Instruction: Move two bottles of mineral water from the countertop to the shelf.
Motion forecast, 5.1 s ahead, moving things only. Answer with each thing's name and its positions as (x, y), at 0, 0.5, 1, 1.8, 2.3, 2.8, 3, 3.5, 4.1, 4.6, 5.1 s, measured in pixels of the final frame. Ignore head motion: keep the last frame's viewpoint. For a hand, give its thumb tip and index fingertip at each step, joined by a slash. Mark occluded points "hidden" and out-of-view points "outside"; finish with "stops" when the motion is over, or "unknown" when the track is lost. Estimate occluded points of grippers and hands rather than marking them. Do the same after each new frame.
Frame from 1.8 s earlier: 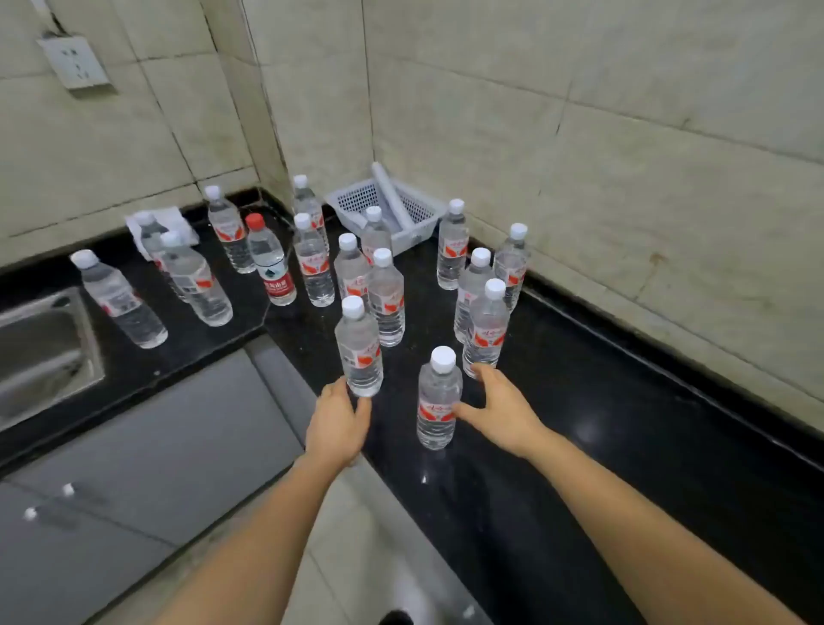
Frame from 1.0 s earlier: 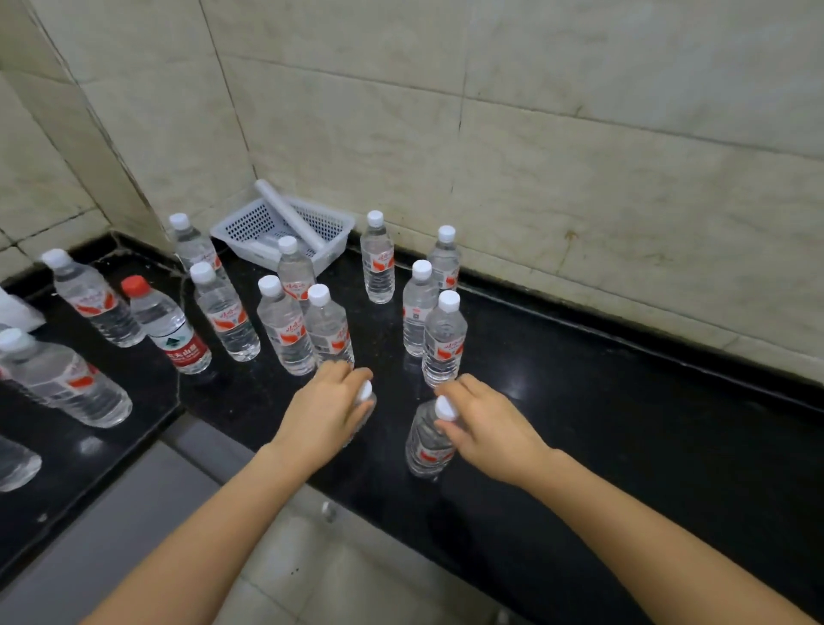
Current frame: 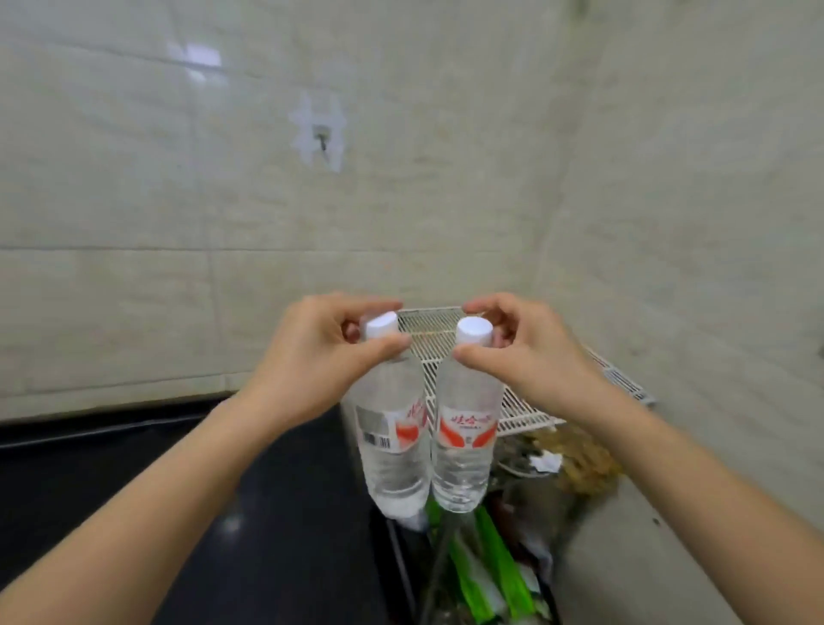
white-capped water bottle: (391, 423) (549, 311) (552, 278) (534, 269) (536, 273) (533, 261) stops
white-capped water bottle: (466, 420) (596, 319) (589, 282) (552, 275) (554, 276) (554, 266) stops
left hand: (408, 336)/(401, 300) (581, 249)/(576, 231) (565, 239)/(567, 227) (537, 239)/(541, 230) (541, 241)/(538, 228) (484, 251)/(477, 239) (411, 277)/(401, 264) outside outside outside outside
right hand: (453, 351)/(458, 311) (593, 278)/(600, 256) (585, 248)/(592, 235) (550, 248)/(554, 236) (556, 251)/(553, 236) (514, 251)/(510, 241) (441, 284)/(435, 273) (76, 451)/(86, 415) outside outside outside

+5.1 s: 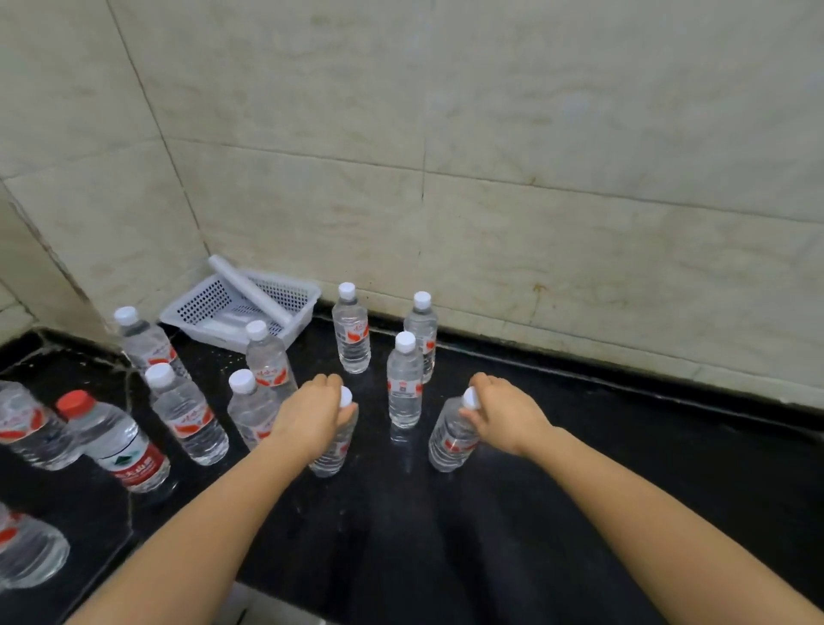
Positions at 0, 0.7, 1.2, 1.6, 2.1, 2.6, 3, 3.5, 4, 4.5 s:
white-capped water bottle: (333, 438) outside outside outside outside outside outside outside outside outside
white-capped water bottle: (455, 433) outside outside outside outside outside outside outside outside outside
left hand: (356, 398)/(338, 389) outside outside outside outside outside outside outside outside outside
right hand: (460, 406)/(474, 393) outside unknown

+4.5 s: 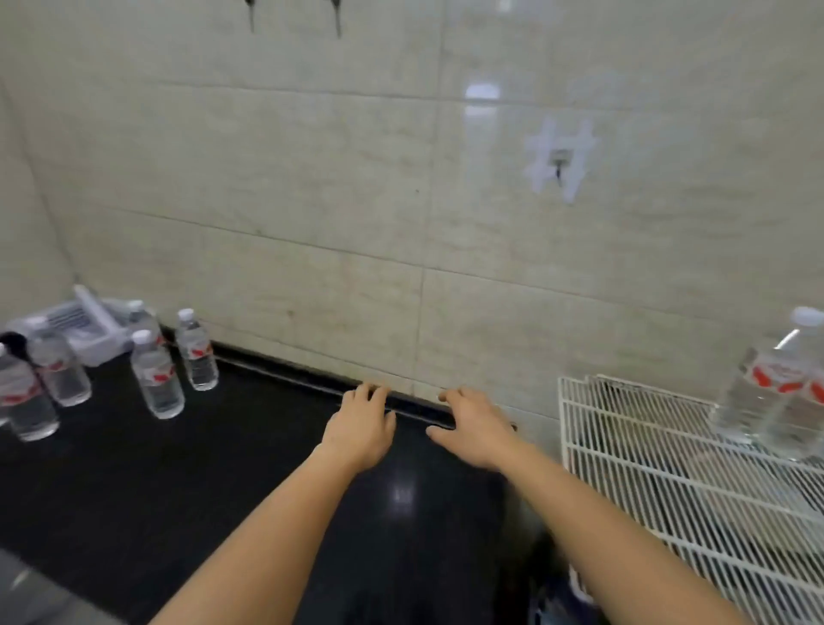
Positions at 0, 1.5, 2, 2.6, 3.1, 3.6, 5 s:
white-capped water bottle: (21, 394) outside outside outside (90, 479) (514, 491) (666, 347)
white-capped water bottle: (156, 375) (93, 354) (94, 359) (61, 391) (146, 501) (678, 581) (742, 350)
left hand: (392, 407)/(385, 383) outside/(2, 336) outside/(2, 356) (22, 370)/(27, 362) (158, 416)/(144, 416) (565, 363)/(562, 314) (697, 293)/(691, 273)
right hand: (427, 423)/(441, 392) (132, 342)/(142, 328) (136, 358)/(142, 347) (123, 364)/(142, 364) (235, 436)/(265, 444) (688, 412)/(790, 454) (764, 325)/(748, 311)

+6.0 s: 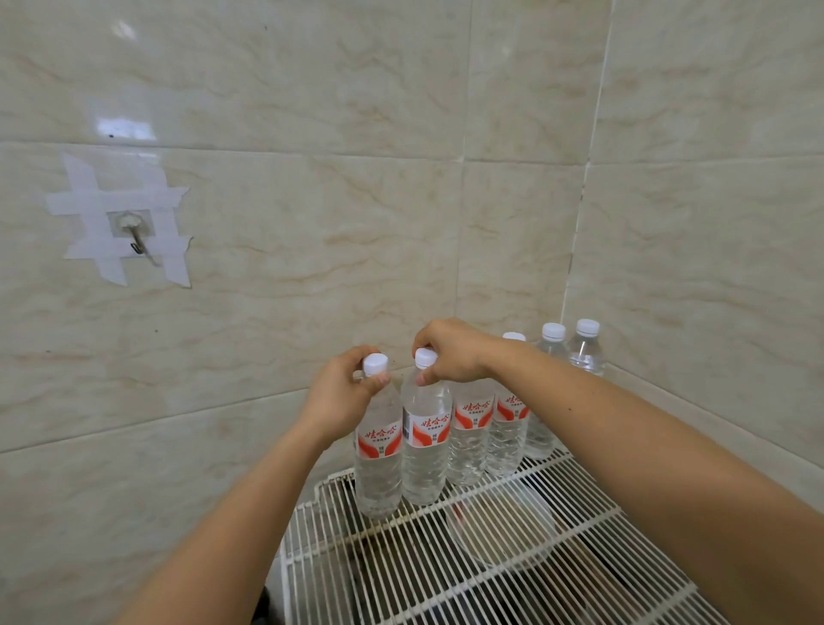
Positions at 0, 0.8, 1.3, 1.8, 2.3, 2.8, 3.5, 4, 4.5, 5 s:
left hand: (387, 369)/(382, 350) (317, 429)/(296, 409) outside unknown
right hand: (412, 380)/(416, 359) (404, 389)/(402, 348) outside unknown

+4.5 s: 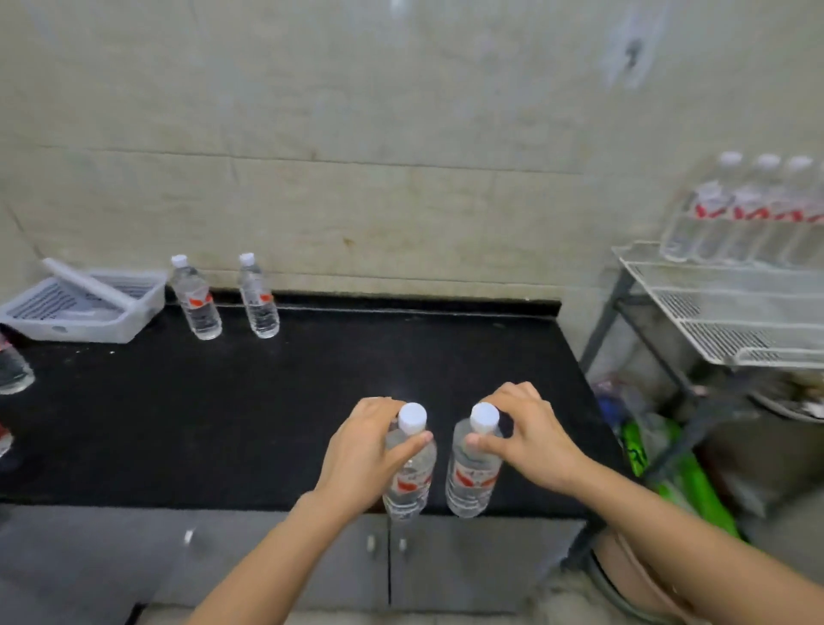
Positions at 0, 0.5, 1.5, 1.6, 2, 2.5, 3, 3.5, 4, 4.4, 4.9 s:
white-capped water bottle: (409, 464) (814, 391) outside outside outside stops
white-capped water bottle: (474, 463) outside outside outside outside outside outside outside stops
left hand: (428, 435)/(415, 417) outside outside outside outside outside outside outside/(816, 193) (602, 296)/(573, 281) (344, 368)/(318, 353) (208, 333)/(193, 323)
right hand: (467, 436)/(475, 420) outside outside outside outside outside outside outside (632, 300)/(613, 277) (401, 356)/(388, 327) (271, 320)/(270, 304)

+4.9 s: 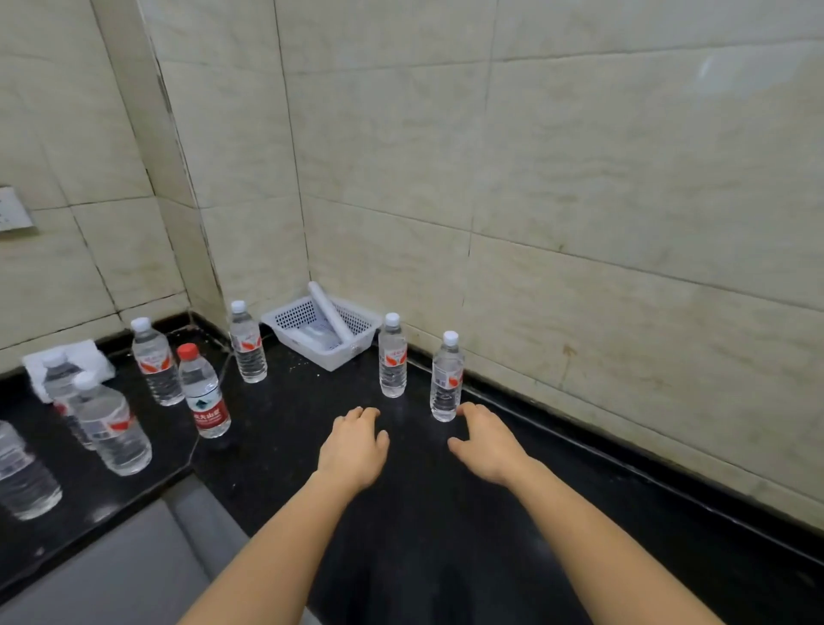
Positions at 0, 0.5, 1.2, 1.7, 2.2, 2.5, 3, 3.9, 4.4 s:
white-capped water bottle: (393, 357) (393, 357) (399, 360) (434, 425) outside outside hidden hidden hidden
white-capped water bottle: (447, 378) (447, 378) (444, 383) (482, 452) outside hidden hidden hidden hidden
left hand: (382, 428)/(375, 406) (377, 353)/(369, 339) (401, 337)/(400, 333) (445, 394)/(441, 393) outside unknown
right hand: (450, 440)/(456, 414) (447, 354)/(455, 327) (438, 354)/(448, 344) (484, 421)/(503, 417) outside unknown

